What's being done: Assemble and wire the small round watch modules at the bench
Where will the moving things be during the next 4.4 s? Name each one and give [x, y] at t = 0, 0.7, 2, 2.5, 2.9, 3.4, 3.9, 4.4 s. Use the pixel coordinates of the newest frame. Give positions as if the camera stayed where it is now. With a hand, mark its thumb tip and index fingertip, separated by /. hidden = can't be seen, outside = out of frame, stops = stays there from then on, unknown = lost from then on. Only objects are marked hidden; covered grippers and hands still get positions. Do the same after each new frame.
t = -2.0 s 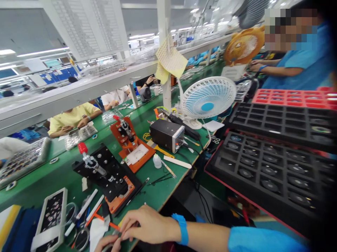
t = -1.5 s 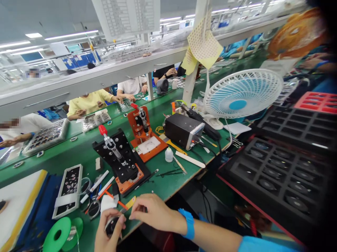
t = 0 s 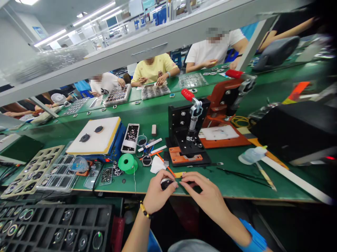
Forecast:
round black watch module with silver rim: [167, 183] [168, 184] [164, 164] [171, 132] [179, 95] stops
left hand: [176, 184]/[173, 181] [177, 185]/[174, 181] [176, 169]/[170, 159] unknown

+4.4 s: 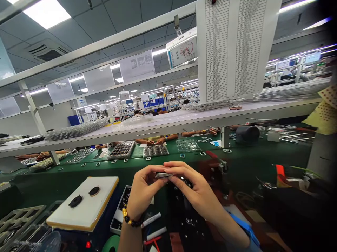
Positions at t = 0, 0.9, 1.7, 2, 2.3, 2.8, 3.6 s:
round black watch module with silver rim: [163, 176] [164, 175] [164, 175] [172, 180] [214, 199] [216, 201] [218, 203]
left hand: [169, 178]/[168, 172] [168, 177]/[168, 170] [170, 179]/[169, 171] [182, 187]/[178, 179] [226, 202]/[218, 194] [227, 203]/[222, 195] [226, 204]/[225, 202]
right hand: [171, 176]/[164, 172] [171, 175]/[164, 172] [171, 178]/[165, 173] [175, 184]/[169, 178] [232, 161]/[216, 177] [222, 153]/[231, 172] [224, 155]/[241, 178]

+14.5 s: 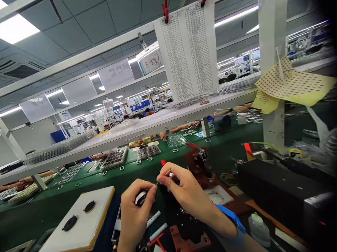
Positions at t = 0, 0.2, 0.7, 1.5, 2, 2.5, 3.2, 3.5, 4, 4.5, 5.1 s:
round black watch module with silver rim: [141, 198] [139, 198] [143, 194] [148, 193] stops
short thin silver wire: [163, 177] [163, 177] [168, 171] [175, 175] [169, 181] [166, 186] [165, 197] [167, 198] [174, 198] [172, 200] [169, 203]
left hand: [154, 186]/[156, 194] [152, 185]/[153, 193] [156, 183]/[157, 184] [165, 188]/[157, 184] [161, 187]/[154, 189] [159, 187]/[155, 188] [156, 190]/[153, 190] [155, 189]/[153, 188] [155, 187]/[152, 189] [154, 189]/[152, 189] [152, 189]/[152, 188]
right hand: [156, 175]/[159, 182] [162, 170]/[164, 179] [164, 166]/[165, 174] [161, 177]/[162, 181] [158, 185]/[158, 189] [157, 186]/[155, 190] [158, 191]/[153, 195] [157, 190]/[154, 194] [159, 189]/[159, 195] [158, 191]/[157, 196] [157, 191]/[155, 196]

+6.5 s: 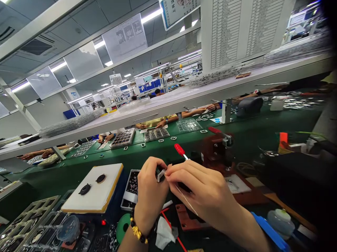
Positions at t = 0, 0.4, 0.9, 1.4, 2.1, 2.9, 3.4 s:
round black watch module with silver rim: [161, 175] [161, 176] [160, 178] [161, 181] [164, 187] [164, 186] [163, 182]
short thin silver wire: [184, 197] [182, 179] [187, 173] [188, 176] [190, 178] [195, 182] [192, 183]
left hand: [164, 171]/[165, 171] [164, 173]/[166, 172] [168, 174]/[168, 174] [177, 183]/[171, 179] [190, 204]/[171, 185] [187, 203]/[172, 183] [177, 190]/[170, 178]
right hand: [173, 177]/[172, 184] [174, 173]/[171, 178] [172, 175]/[171, 179] [175, 179]/[173, 181] [173, 184]/[176, 187] [176, 182]/[178, 187] [178, 181]/[176, 185]

